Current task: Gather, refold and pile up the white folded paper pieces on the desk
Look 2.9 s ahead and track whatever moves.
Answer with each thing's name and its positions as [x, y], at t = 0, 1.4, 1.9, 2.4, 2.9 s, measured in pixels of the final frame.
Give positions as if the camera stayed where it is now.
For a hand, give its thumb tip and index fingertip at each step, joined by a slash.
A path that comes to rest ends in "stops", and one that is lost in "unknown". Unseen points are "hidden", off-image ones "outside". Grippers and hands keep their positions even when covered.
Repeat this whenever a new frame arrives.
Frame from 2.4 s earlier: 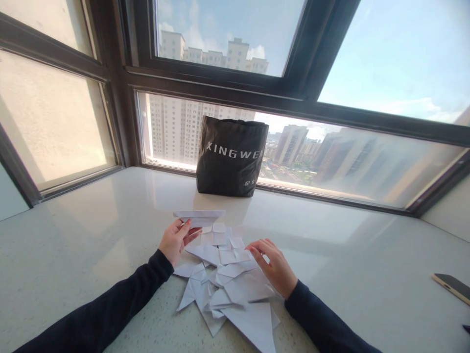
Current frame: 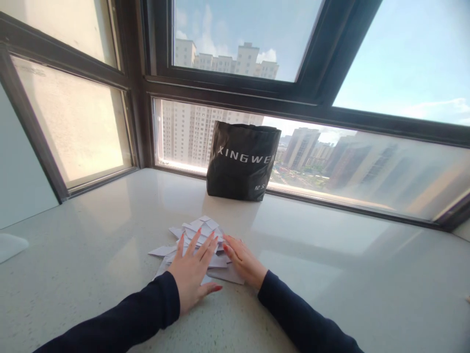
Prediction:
left hand: [223, 287]/[220, 242] [233, 300]/[237, 276] [259, 339]/[274, 321] [254, 337]/[269, 321] [256, 339]/[270, 321]
right hand: [225, 245]/[220, 235] [215, 214]/[205, 215] [253, 277]/[248, 255] unknown

